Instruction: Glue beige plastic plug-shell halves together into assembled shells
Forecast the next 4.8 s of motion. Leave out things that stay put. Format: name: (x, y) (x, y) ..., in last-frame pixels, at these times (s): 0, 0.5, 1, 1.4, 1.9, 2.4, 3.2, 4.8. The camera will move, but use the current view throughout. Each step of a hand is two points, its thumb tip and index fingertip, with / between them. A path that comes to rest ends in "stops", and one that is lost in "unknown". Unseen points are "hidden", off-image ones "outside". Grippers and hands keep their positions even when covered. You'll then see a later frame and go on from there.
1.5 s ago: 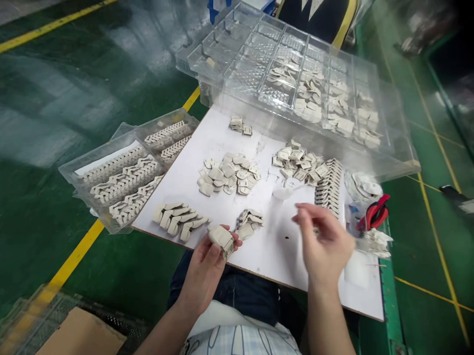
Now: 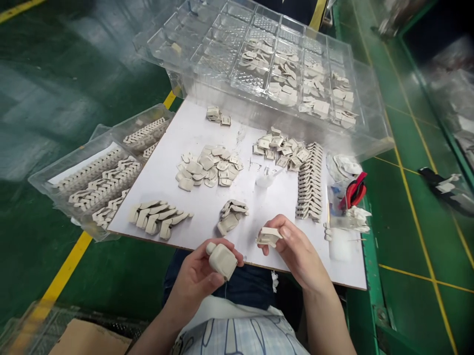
beige angled shell body with knob: (222, 260) (234, 272) (229, 257) (228, 256) (228, 255) (228, 256) (229, 255) (237, 249)
beige square slotted shell half: (269, 237) (247, 260) (246, 245) (246, 244) (245, 244) (246, 243) (246, 243) (252, 239)
white glue bottle: (264, 181) (264, 181) (295, 194) (300, 220) (288, 233) (287, 231) (284, 200) (271, 199)
left hand: (225, 269)/(233, 249) (220, 274)/(243, 267) (213, 250)/(237, 247) (216, 244)/(239, 244) (218, 243)/(240, 244) (218, 244)/(240, 245) (217, 242)/(238, 244) (227, 233)/(240, 233)
right hand: (279, 224)/(268, 237) (250, 242)/(252, 257) (285, 194)/(287, 190) (314, 209)/(299, 222) (281, 220)/(286, 243) (281, 219)/(287, 241) (281, 203)/(276, 203) (389, 243)/(367, 255)

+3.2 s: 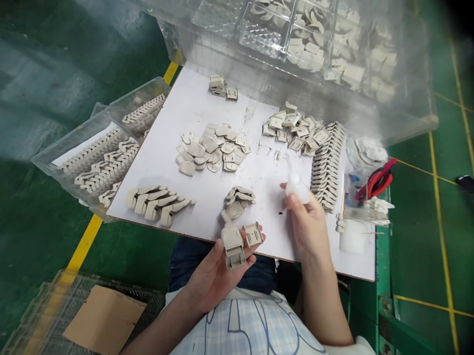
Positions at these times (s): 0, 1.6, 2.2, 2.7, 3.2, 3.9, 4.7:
beige angled shell body with knob: (233, 247) (242, 241) (243, 239) (240, 238) (237, 237) (257, 298) (237, 238)
beige square slotted shell half: (253, 235) (259, 230) (260, 231) (257, 230) (257, 227) (274, 264) (260, 244)
white glue bottle: (297, 188) (282, 186) stops
thin metal applicator rod: hidden (342, 245) (280, 243) (288, 240) (429, 238) hidden hidden
left hand: (221, 233)/(244, 234) (232, 224)/(246, 223) (233, 222)/(248, 222) (230, 222)/(246, 222) (225, 220)/(241, 221) (250, 322)/(267, 291) (239, 244)/(241, 229)
right hand: (294, 192)/(286, 192) (439, 249)/(398, 257) (319, 230)/(303, 242) (335, 224)/(318, 240) outside (282, 245)/(270, 260) (259, 258)/(263, 234)

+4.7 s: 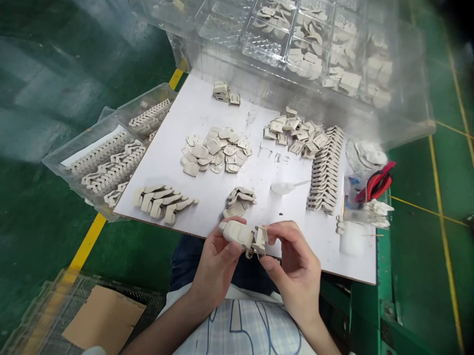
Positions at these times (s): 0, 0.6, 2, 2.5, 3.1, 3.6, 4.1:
beige angled shell body with knob: (238, 235) (240, 236) (258, 232) (261, 229) (259, 241) stops
beige square slotted shell half: (260, 241) (256, 242) (254, 254) (257, 248) (254, 262) (255, 258) (255, 263)
left hand: (239, 239)/(242, 227) (244, 241)/(244, 224) (248, 245)/(253, 252) (245, 240)/(249, 248) (249, 253)/(260, 258) (251, 249)/(254, 255) (254, 251)/(262, 255)
right hand: (259, 255)/(263, 231) (253, 254)/(257, 232) (257, 254)/(254, 235) (264, 248)/(255, 231) (256, 258)/(254, 240) stops

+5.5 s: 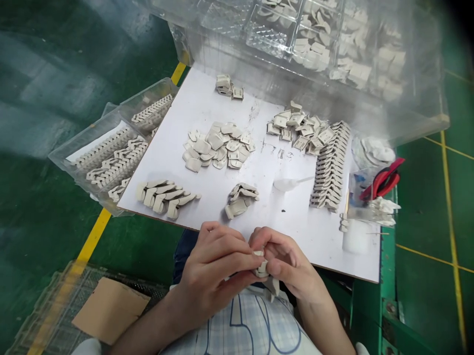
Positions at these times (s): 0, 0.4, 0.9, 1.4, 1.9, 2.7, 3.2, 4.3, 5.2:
beige angled shell body with knob: (270, 279) (270, 280) (262, 265) (193, 228) (183, 210) stops
beige square slotted shell half: (260, 263) (257, 264) (246, 257) (187, 236) (180, 218) (178, 214) stops
white glue bottle: (284, 184) (284, 184) (284, 184) (284, 184) (284, 184) (284, 184) (284, 184) (286, 187) (303, 215)
beige angled shell body with knob: (237, 207) (237, 207) (237, 207) (237, 207) (237, 207) (237, 207) (239, 252) (236, 237) (246, 228)
left hand: (262, 267)/(261, 267) (266, 272)/(259, 263) (248, 258)/(245, 260) (164, 245)/(162, 234) (187, 220)/(159, 213) (186, 248)/(195, 244) (220, 253)/(241, 266) (231, 243)/(246, 222) (238, 220)/(252, 219)
right hand: (271, 264)/(254, 254) (269, 255)/(249, 256) (256, 285)/(254, 253) (214, 220)/(202, 225) (198, 200)/(193, 207) (248, 222)/(247, 214) (250, 270)/(238, 267) (282, 190)/(290, 194) (304, 198)/(297, 222)

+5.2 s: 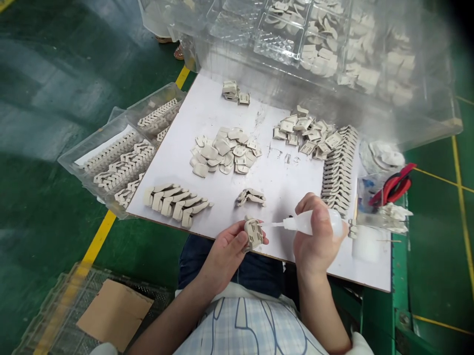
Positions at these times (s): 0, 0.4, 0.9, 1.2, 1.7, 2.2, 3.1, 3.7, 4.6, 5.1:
white glue bottle: (314, 223) (308, 221) (310, 221) (310, 225) (315, 229) (314, 231) (293, 176) (289, 174) stops
beige angled shell body with knob: (253, 234) (253, 234) (253, 234) (253, 234) (253, 233) (253, 233) (252, 234) (239, 257) (273, 266) (256, 239)
beige rounded flat shell cover: hidden hidden hidden hidden hidden hidden hidden (209, 161) (278, 235) (276, 230)
left hand: (247, 227)/(261, 225) (248, 227)/(261, 230) (247, 227)/(260, 228) (246, 227)/(261, 227) (247, 227)/(260, 226) (246, 227)/(259, 226) (247, 229)/(262, 226) (225, 259)/(252, 250) (271, 279)/(283, 254) (244, 231)/(264, 227)
right hand: (316, 206)/(308, 230) (308, 203)/(303, 231) (313, 204)/(308, 232) (313, 208)/(305, 234) (317, 210)/(311, 238) (315, 212)/(311, 240) (286, 179)/(290, 183) (207, 170)/(197, 171) (284, 232)/(272, 235) (436, 213)/(439, 215)

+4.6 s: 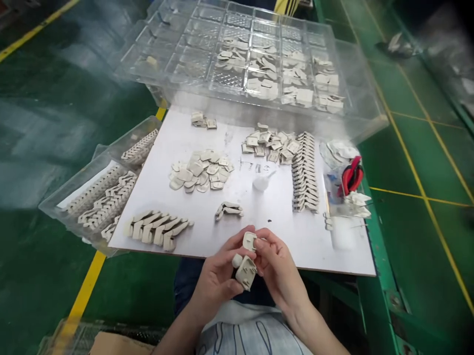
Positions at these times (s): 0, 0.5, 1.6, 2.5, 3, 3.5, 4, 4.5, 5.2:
thin metal applicator rod: hidden hidden hidden (276, 232) (363, 223) (380, 215) hidden hidden hidden
beige angled shell body with knob: (245, 271) (235, 249) (230, 244) (231, 245) (229, 244) (233, 245) (241, 276) (242, 272) (239, 245)
beige rounded flat shell cover: (250, 242) (252, 237) (246, 236) (247, 236) (246, 235) (250, 235) (257, 253) (264, 253) (247, 246)
left hand: (240, 283)/(255, 258) (221, 244)/(241, 237) (220, 238)/(239, 232) (219, 239)/(240, 232) (217, 238)/(237, 232) (219, 240)/(240, 233) (231, 282)/(258, 273) (233, 272)/(254, 262) (243, 252)/(245, 234)
right hand: (253, 237)/(249, 243) (380, 196)/(385, 197) unknown

